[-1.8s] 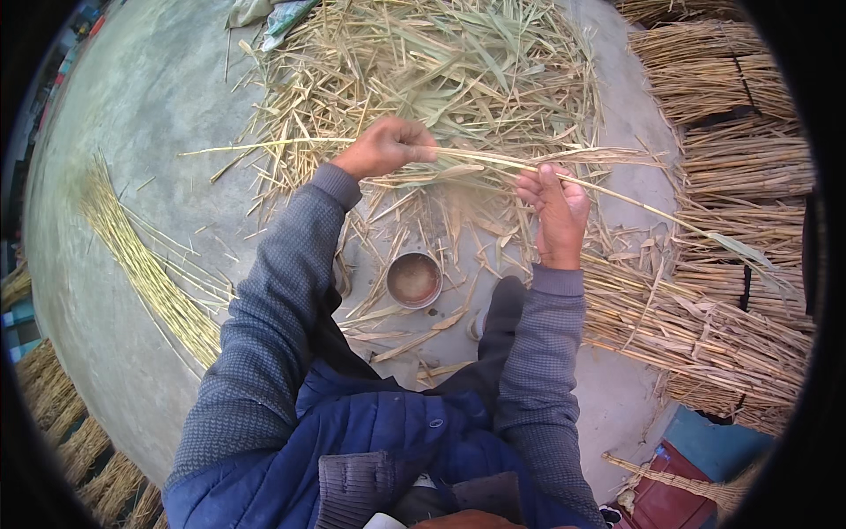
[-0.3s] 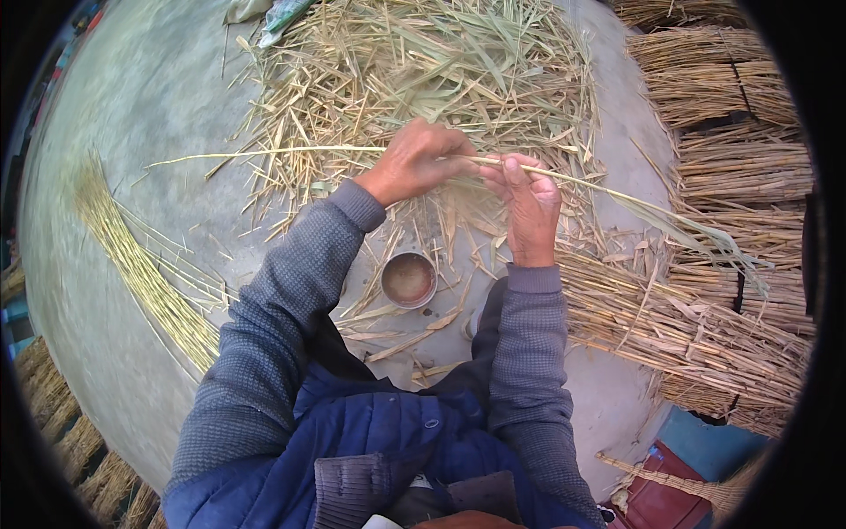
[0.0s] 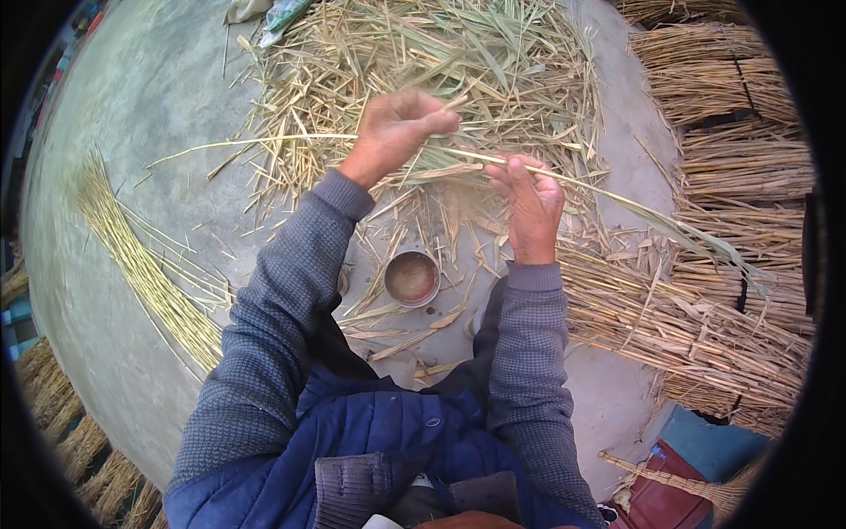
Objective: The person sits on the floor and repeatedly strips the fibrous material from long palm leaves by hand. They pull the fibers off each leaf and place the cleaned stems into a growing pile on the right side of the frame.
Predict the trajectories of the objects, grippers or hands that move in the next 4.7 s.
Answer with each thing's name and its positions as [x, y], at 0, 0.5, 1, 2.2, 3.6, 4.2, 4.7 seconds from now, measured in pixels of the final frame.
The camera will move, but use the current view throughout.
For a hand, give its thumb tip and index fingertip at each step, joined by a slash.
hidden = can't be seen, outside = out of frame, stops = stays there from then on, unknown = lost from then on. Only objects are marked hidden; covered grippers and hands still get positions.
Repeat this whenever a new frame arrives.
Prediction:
long thin reed stalk: [469, 153] [465, 150] [472, 140] [458, 152] [453, 151] [446, 149] [460, 146]
left hand: [450, 122]/[445, 121] [362, 72]/[351, 63] [436, 139]/[431, 132] [417, 85]/[414, 81] [469, 161]/[459, 152] [447, 125]/[438, 108] [438, 144]/[432, 139]
right hand: [516, 160]/[513, 156] [543, 166]/[539, 164] [517, 162]/[520, 150] [524, 166]/[523, 163] [536, 160]/[529, 162] [525, 159]/[519, 159] [537, 169]/[535, 158]

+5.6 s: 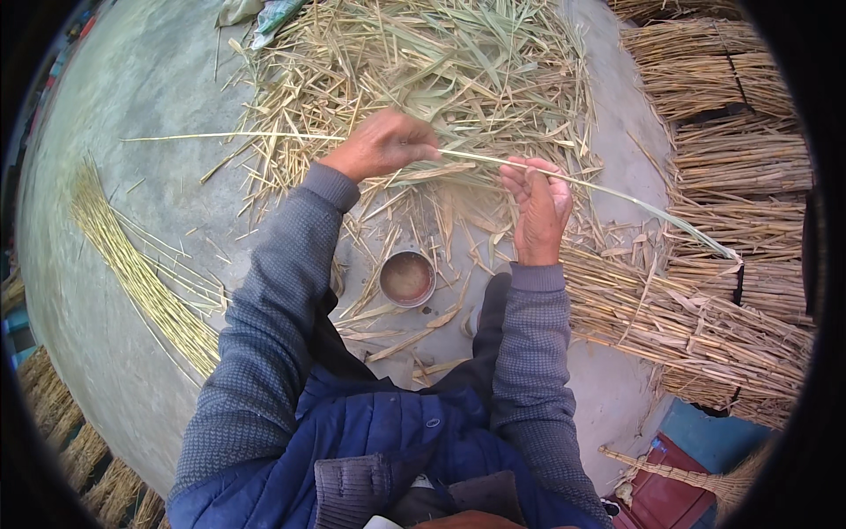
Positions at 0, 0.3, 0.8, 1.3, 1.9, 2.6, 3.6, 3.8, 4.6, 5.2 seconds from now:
long thin reed stalk: [439, 151] [437, 151] [369, 152] [196, 220] hidden hidden hidden hidden hidden hidden
long thin reed stalk: hidden hidden hidden hidden hidden hidden [655, 271] [660, 253] [587, 193] [558, 183]
left hand: [434, 151]/[427, 139] [440, 156]/[432, 149] [429, 168]/[418, 159] [266, 230]/[260, 228] [227, 372]/[223, 355] [411, 231]/[414, 213] [420, 249]/[424, 229] [419, 247]/[419, 229] [454, 195]/[454, 170] [406, 130]/[395, 119]
right hand: [530, 169]/[529, 160] [510, 163]/[513, 158] [497, 185]/[501, 178] [521, 148]/[529, 141] [523, 205]/[535, 196] [629, 287]/[635, 289] [630, 260]/[633, 265] [635, 237]/[635, 237] [580, 179]/[563, 184] [546, 169]/[535, 172]

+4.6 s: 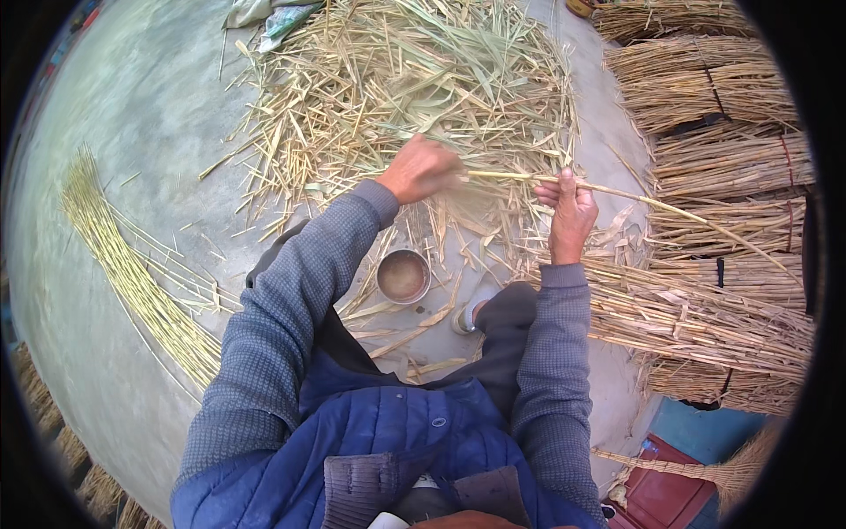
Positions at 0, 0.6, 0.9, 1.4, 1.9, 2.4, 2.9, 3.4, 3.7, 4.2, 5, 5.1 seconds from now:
long thin reed stalk: [575, 183] [550, 174] [545, 175] [541, 176] [529, 180] [527, 166] [518, 159] [522, 166] [512, 162] [513, 171] [497, 168] [497, 169]
left hand: [457, 186]/[457, 165] [418, 126]/[408, 117] [451, 163]/[444, 153] [455, 171]/[449, 164] [399, 111]/[385, 106] [394, 151]/[391, 145] [470, 160]/[469, 147] [467, 161]/[464, 148] [441, 156]/[439, 148] [415, 111]/[399, 97] [455, 176]/[449, 169] [457, 174]/[452, 171]
right hand: [568, 170]/[553, 177] [540, 161]/[529, 166] [523, 160]/[514, 162] [548, 167]/[534, 163] [548, 173]/[538, 165] [554, 165]/[543, 162] [544, 159]/[536, 156] [545, 165]/[538, 163] [550, 165]/[542, 164] [542, 170]/[537, 168] stops

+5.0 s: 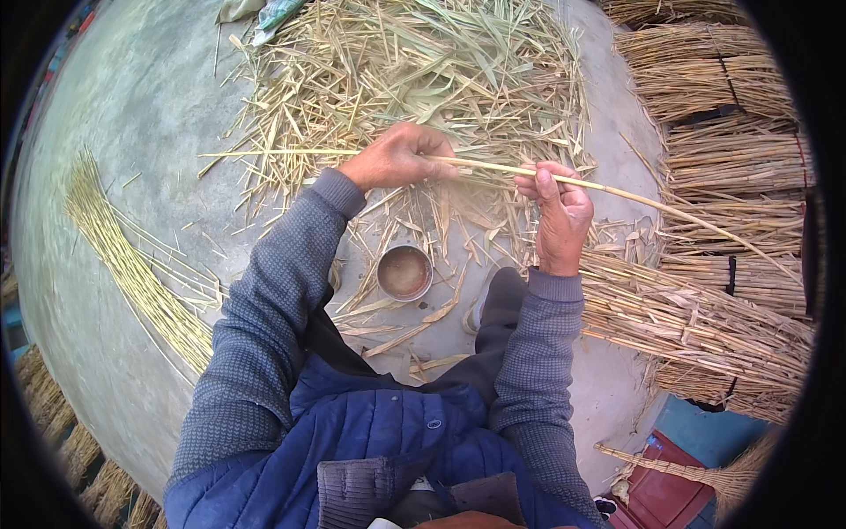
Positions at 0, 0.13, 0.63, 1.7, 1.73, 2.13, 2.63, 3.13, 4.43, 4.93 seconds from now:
long thin reed stalk: [496, 167] [496, 169] [497, 180] [490, 152] [489, 154] [493, 162] [483, 152] [490, 158] [471, 150] [459, 143]
left hand: [450, 176]/[444, 167] [451, 174]/[447, 170] [413, 119]/[409, 119] [417, 155]/[417, 137] [450, 165]/[453, 141] [477, 151]/[472, 136] [448, 150]/[443, 145] [462, 156]/[459, 133] [462, 129]/[455, 125] [432, 139]/[424, 136]
right hand: [545, 171]/[540, 164] [542, 174]/[541, 164] [545, 189]/[546, 181] [557, 163]/[550, 161] [548, 162]/[542, 160] [531, 160]/[520, 164] [550, 160]/[538, 164] [520, 159]/[515, 158] [532, 163]/[519, 156] [549, 163]/[536, 159]

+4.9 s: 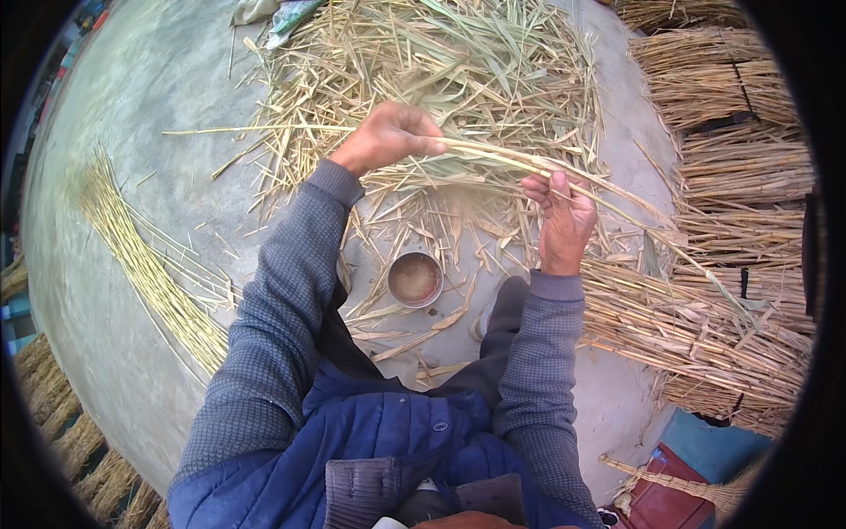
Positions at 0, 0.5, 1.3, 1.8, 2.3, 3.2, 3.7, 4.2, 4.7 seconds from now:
long thin reed stalk: [469, 152] [469, 159] [464, 165] [471, 162] [465, 166] [460, 142] [451, 143] [448, 141] [439, 150]
left hand: [441, 148]/[434, 145] [362, 97]/[345, 86] [485, 178]/[479, 166] [463, 172]/[457, 163] [415, 114]/[398, 95] [399, 137]/[391, 136] [488, 164]/[483, 154] [455, 156]/[448, 144] [358, 78]/[351, 85]
right hand: [559, 174]/[546, 170] [566, 177]/[557, 173] [527, 167]/[517, 167] [557, 173]/[543, 175] [544, 171]/[532, 172] [562, 178]/[563, 158] [538, 178]/[536, 164] [549, 178]/[543, 169] [553, 184]/[548, 177]

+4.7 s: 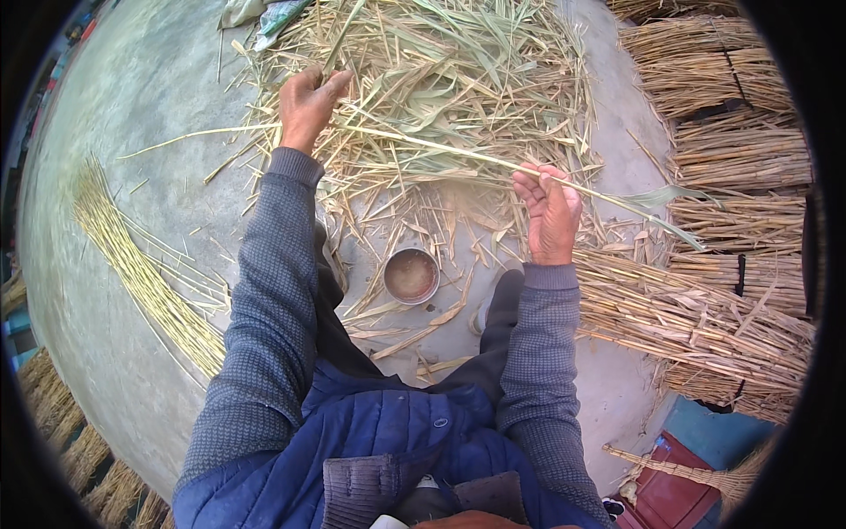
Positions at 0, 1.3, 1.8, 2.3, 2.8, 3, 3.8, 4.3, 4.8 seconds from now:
long thin reed stalk: [430, 145] [428, 146] [433, 150] [434, 150] [420, 146] [422, 133] [417, 138] [410, 132] [401, 149]
left hand: [346, 77]/[339, 84] [449, 155]/[436, 149] [442, 164]/[433, 157] [415, 86]/[411, 86] [467, 156]/[464, 137] [469, 149]/[460, 145] [485, 161]/[478, 152] [475, 155]/[468, 147] [352, 59]/[339, 54]
right hand: [546, 176]/[540, 169] [536, 165]/[533, 153] [542, 165]/[532, 152] [542, 168]/[536, 161] [532, 161]/[526, 155] [532, 163]/[529, 153] [537, 164]/[526, 160] [529, 164]/[524, 158] [531, 171]/[530, 163]

